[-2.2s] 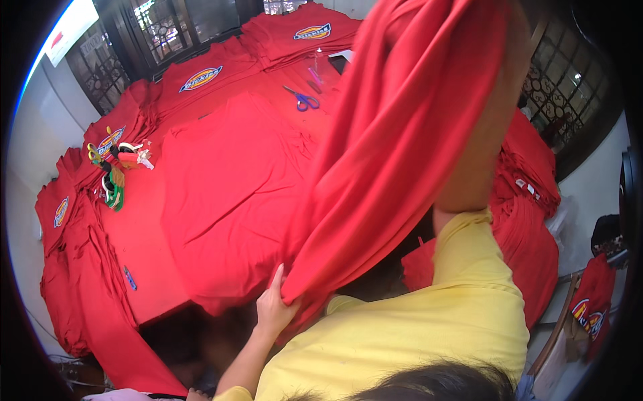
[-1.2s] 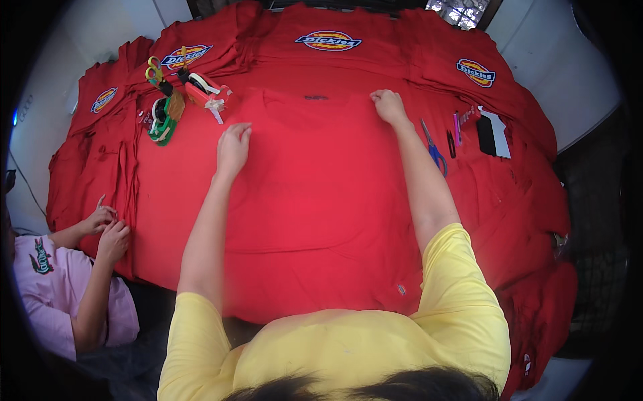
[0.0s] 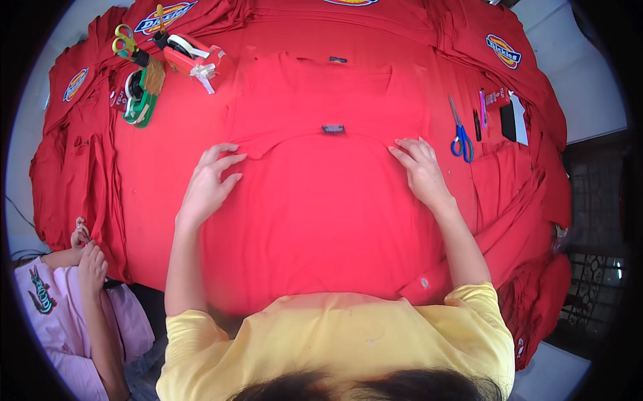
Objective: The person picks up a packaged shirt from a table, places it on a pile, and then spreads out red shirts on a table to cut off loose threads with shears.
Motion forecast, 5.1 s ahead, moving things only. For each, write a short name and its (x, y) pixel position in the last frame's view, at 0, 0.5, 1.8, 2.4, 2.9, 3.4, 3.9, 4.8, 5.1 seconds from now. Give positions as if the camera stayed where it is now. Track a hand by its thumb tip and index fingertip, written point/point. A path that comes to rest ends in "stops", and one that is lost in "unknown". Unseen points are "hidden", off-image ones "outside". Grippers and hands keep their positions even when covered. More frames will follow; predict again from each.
red shirt: (321, 211) (299, 216) (319, 225) (301, 206) (295, 191) (343, 202) (365, 195) (351, 178) (327, 191)
left hand: (235, 177)/(238, 158) (204, 196)/(194, 189) (236, 255)/(239, 251) (192, 198)/(198, 190) (185, 194)/(191, 187) (317, 158)/(319, 148) (387, 93)/(384, 84) (307, 65)/(304, 61) (261, 75)/(260, 66)
right hand: (407, 163)/(395, 151) (242, 148)/(241, 125) (406, 189)/(401, 185) (393, 123)/(394, 133) (368, 76)/(367, 82) (454, 154)/(452, 147) (434, 193)/(442, 186) (394, 232)/(390, 222) (381, 249)/(382, 236)

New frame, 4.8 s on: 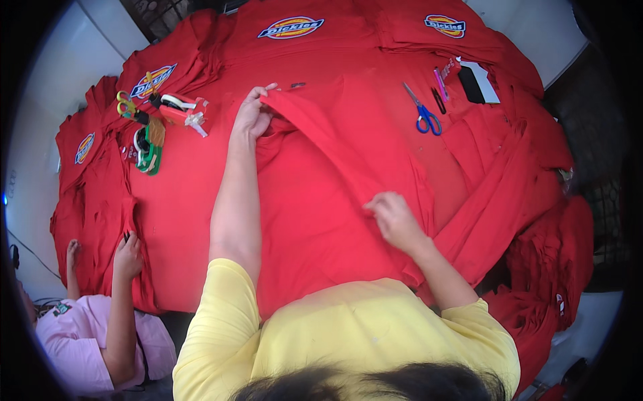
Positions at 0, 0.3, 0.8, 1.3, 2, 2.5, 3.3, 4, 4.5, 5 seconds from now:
red shirt: (327, 175) (314, 196) (316, 224) (300, 193) (318, 196) (313, 197) (288, 180) (288, 178) (305, 173) (311, 173)
left hand: (270, 96)/(266, 93) (236, 112)/(233, 105) (203, 235)/(199, 234) (141, 149)/(136, 139) (207, 256)/(204, 256) (200, 261)/(196, 253) (197, 248)/(204, 252) (196, 245)/(203, 247) (198, 244)/(203, 250) (203, 239)/(206, 245)
right hand: (379, 214)/(372, 204) (372, 232)/(368, 219) (423, 210)/(424, 212) (435, 68)/(427, 60) (415, 187)/(417, 184) (438, 216)/(438, 210) (428, 145)/(425, 154) (425, 145)/(422, 152) stops

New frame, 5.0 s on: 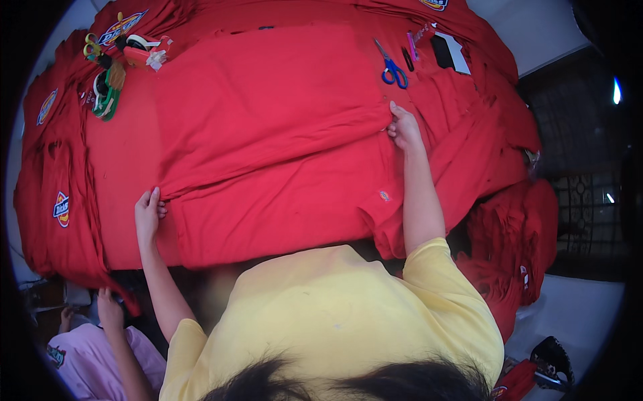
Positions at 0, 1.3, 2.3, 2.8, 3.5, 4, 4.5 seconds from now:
red shirt: (273, 115) (241, 111) (246, 108) (239, 88) (250, 95) stops
blue-handled scissors: (390, 66) (387, 61) (377, 120) (308, 194) (320, 200) (317, 200) (315, 203)
left hand: (157, 188)/(160, 195) (269, 177)/(266, 174) (296, 183)/(293, 171) (239, 143)/(243, 128) (281, 165)/(282, 148) (289, 174)/(291, 156) (291, 178)/(290, 156)
right hand: (391, 102)/(389, 109) (387, 72)/(389, 63) (381, 139)/(377, 120) (320, 227)/(321, 190) (328, 232)/(338, 197) (324, 231)/(332, 196) (323, 229)/(326, 197)

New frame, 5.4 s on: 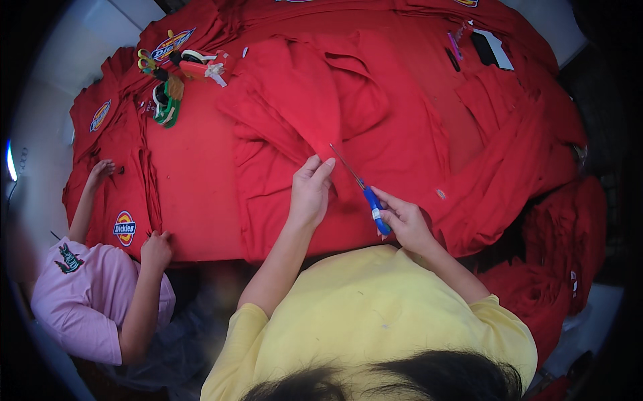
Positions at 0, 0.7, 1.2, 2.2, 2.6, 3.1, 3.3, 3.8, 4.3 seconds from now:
blue-handled scissors: (366, 188) (352, 169) (348, 160) (336, 139) (327, 132) (319, 123) (317, 120) (437, 60) (430, 59)
left hand: (337, 166)/(333, 146) (330, 155)/(325, 133) (324, 144)/(319, 123) (308, 127)/(302, 106) (299, 122)/(294, 103) (300, 121)/(292, 99) (300, 122)/(292, 102) (310, 127)/(294, 112) (347, 141)/(349, 134)
right hand: (378, 215)/(373, 189) (366, 196)/(363, 167) (362, 192)/(362, 161) (354, 168)/(350, 144) (348, 160)/(341, 138) (340, 150)/(333, 129) (340, 144)/(329, 131) (443, 70)/(447, 69) (267, 86)/(259, 78)

